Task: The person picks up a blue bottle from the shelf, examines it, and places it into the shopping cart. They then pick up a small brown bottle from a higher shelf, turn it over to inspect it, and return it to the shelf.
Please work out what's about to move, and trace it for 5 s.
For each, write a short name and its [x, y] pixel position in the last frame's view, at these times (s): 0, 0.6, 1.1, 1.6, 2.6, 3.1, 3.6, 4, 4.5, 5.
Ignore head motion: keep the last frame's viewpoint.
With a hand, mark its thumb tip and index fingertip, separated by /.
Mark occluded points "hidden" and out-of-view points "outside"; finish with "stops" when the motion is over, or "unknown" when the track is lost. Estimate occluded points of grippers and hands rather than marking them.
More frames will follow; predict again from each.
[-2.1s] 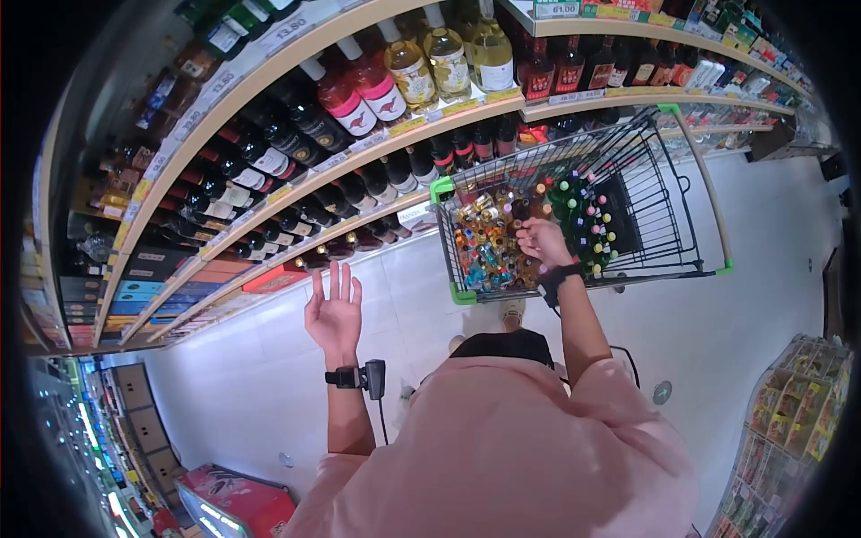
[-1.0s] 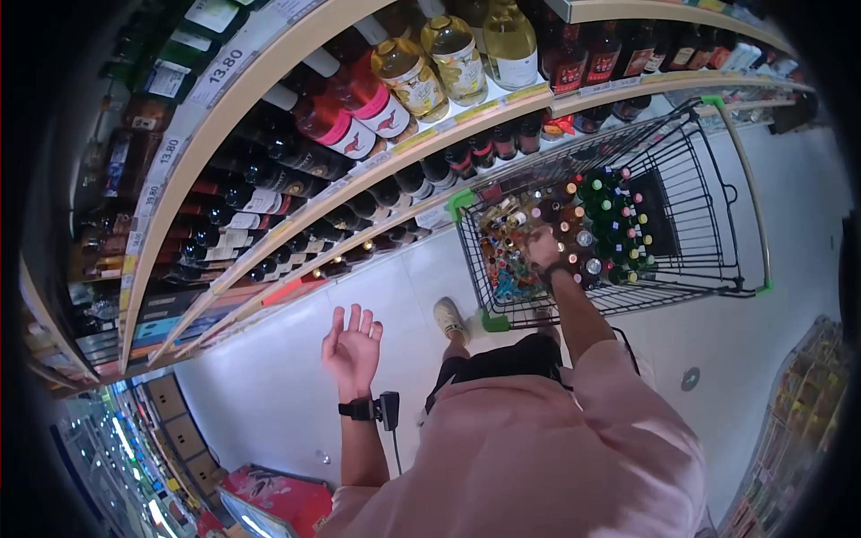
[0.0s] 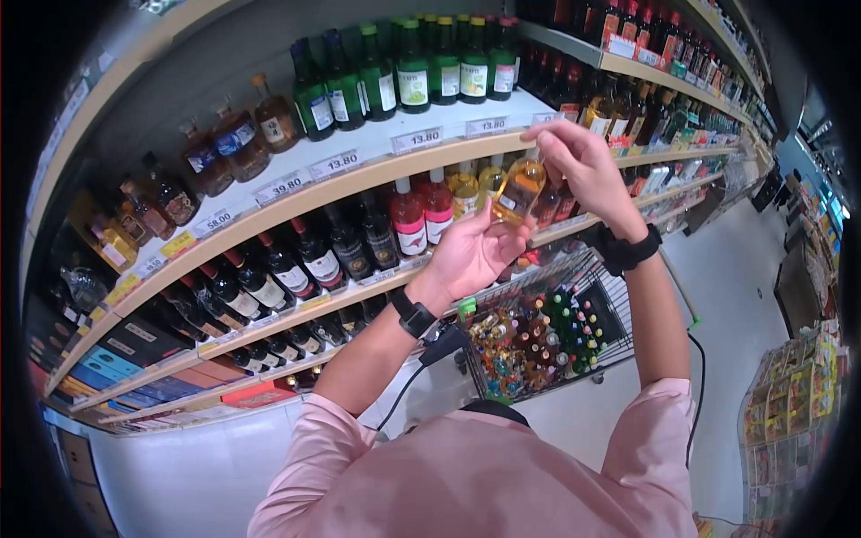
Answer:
miniature amber liquor bottle with dark label: [519, 187] [506, 113] [500, 142] [517, 143] outside outside outside outside outside outside
left hand: [481, 200]/[521, 204] [516, 159]/[482, 119] [517, 188]/[475, 154] [512, 176]/[507, 158] [517, 183]/[513, 157] [451, 205]/[460, 185] [420, 212]/[425, 198] [408, 211]/[414, 199] [397, 212]/[397, 193] [403, 208]/[403, 195]
right hand: [541, 138]/[525, 140] [527, 67]/[508, 49] [512, 90]/[505, 76] [531, 123]/[518, 113] outside unknown

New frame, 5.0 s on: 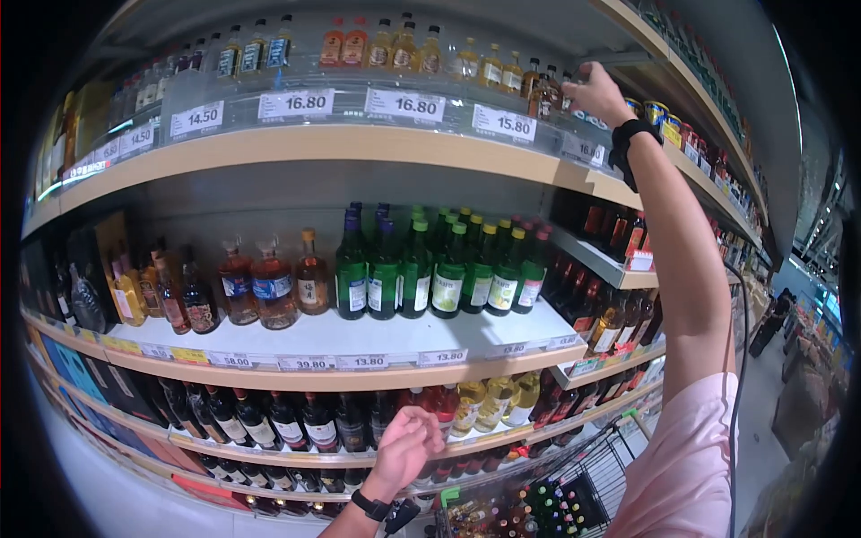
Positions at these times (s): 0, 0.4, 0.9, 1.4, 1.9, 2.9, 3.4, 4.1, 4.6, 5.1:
miniature pale yellow liquor bottle with white label: hidden hidden hidden hidden hidden hidden hidden [517, 517] [541, 519] [558, 500]
left hand: [422, 430]/[424, 415] [432, 434]/[433, 446] [441, 483]/[445, 477] [446, 502]/[453, 508] [463, 508]/[466, 508] [435, 490]/[438, 494] [426, 493]/[426, 493] [501, 513]/[498, 509] [531, 513]/[535, 515] [548, 503]/[555, 496]
right hand: [563, 83]/[581, 72] [622, 302]/[621, 304] [554, 533]/[552, 533] outside outside [462, 537]/[467, 529] [460, 523]/[463, 516] [529, 522]/[527, 513] [563, 514]/[554, 511] [571, 483]/[565, 483]

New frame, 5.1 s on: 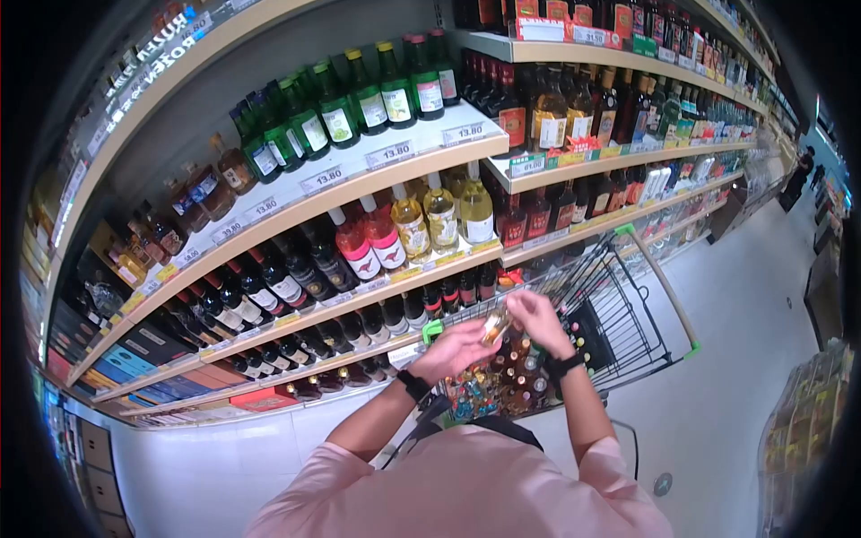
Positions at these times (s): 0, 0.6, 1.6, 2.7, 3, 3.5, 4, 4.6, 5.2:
miniature pale yellow liquor bottle with white label: [496, 324] [504, 297] [486, 298] [466, 288] [474, 282] [460, 275] [455, 271] [465, 274] [473, 265]
left hand: [480, 328]/[495, 320] [479, 297]/[510, 299] [469, 308]/[491, 296] [439, 295]/[479, 292] [445, 293]/[473, 284] [435, 284]/[466, 276] [432, 288]/[450, 274] [439, 285]/[469, 274] [447, 283]/[480, 286]
right hand: [510, 302]/[506, 303] [511, 260]/[508, 263] [494, 270]/[489, 256] [470, 254]/[469, 237] [473, 246]/[477, 233] [465, 242]/[464, 226] [457, 237]/[446, 225] [461, 234]/[455, 225] [467, 234]/[461, 224]

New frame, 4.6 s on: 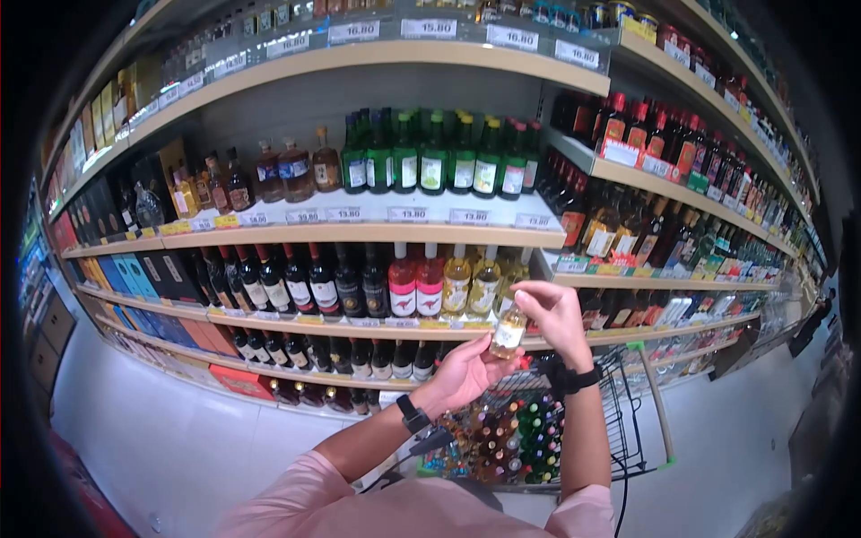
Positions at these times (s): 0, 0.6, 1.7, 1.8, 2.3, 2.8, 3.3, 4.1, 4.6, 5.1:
miniature pale yellow liquor bottle with white label: [509, 331] [515, 326] [508, 277] [518, 245] [514, 34] outside outside outside outside [418, 1]
left hand: [483, 333]/[509, 333] [488, 335]/[513, 346] [475, 313]/[475, 303] [464, 309]/[465, 300] [424, 315]/[425, 311] [382, 275]/[385, 273] [366, 266]/[373, 260] [343, 260]/[351, 256] [338, 255]/[344, 255] [341, 253]/[346, 253]
right hand: [519, 297]/[515, 290] [522, 300]/[519, 291] [503, 256]/[509, 250] [514, 228]/[518, 223] [512, 12]/[519, 18] outside outside outside outside outside

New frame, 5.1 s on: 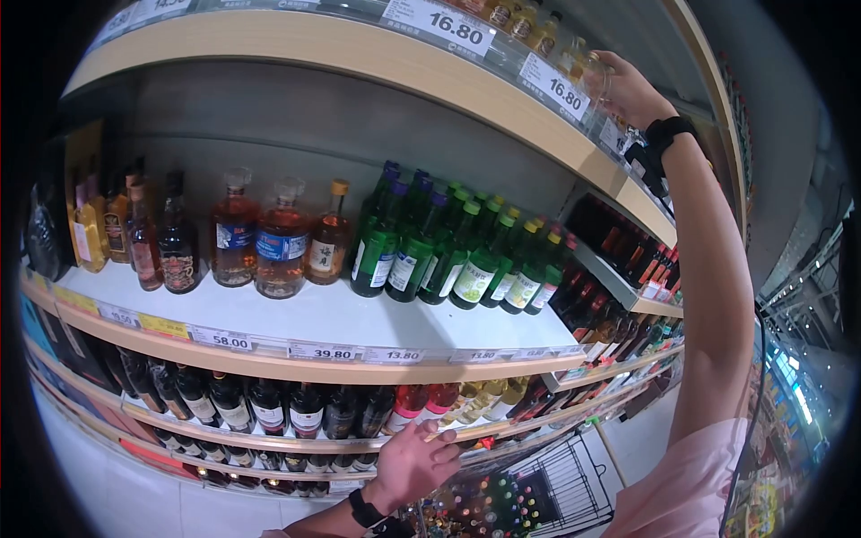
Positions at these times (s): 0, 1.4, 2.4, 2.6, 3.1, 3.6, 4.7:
left hand: [412, 423]/[431, 430] [418, 403]/[431, 408] [448, 467]/[463, 466] [465, 488]/[478, 495] [506, 520]/[520, 534] [442, 502]/[458, 511] [372, 459]/[391, 467]
right hand: [584, 72]/[585, 56] [588, 54]/[584, 49] [622, 57]/[621, 55] [696, 141]/[694, 126] [607, 425]/[600, 419] [683, 166]/[675, 143] [593, 81]/[599, 83]

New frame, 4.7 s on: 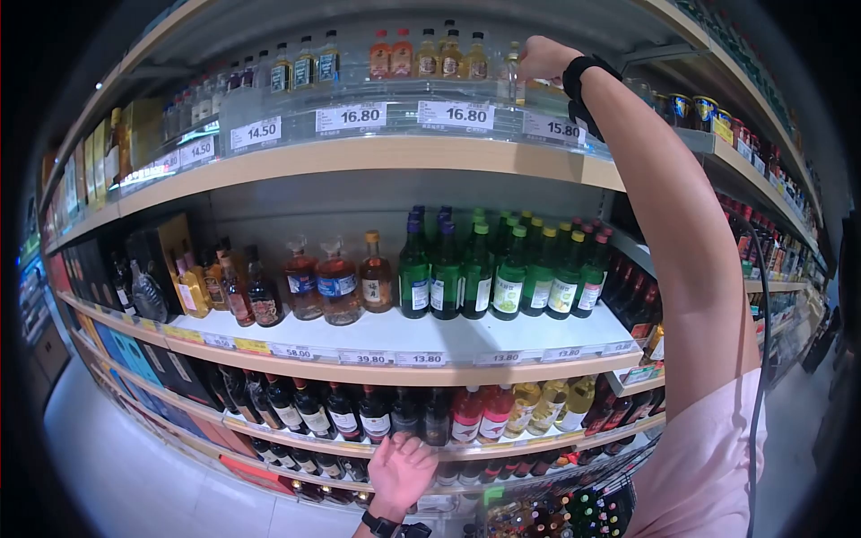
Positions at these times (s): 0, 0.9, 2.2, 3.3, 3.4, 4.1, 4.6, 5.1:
left hand: [386, 437]/[397, 443] [371, 445]/[381, 450] [530, 524]/[533, 529] [493, 507]/[495, 503] [488, 504]/[491, 500] [476, 492]/[477, 488] [475, 491]/[476, 487] [554, 488]/[559, 493]
right hand: [515, 80]/[529, 77] [525, 89]/[538, 81] outside outside outside [510, 536]/[511, 537] [511, 527]/[512, 528] [604, 495]/[598, 495]

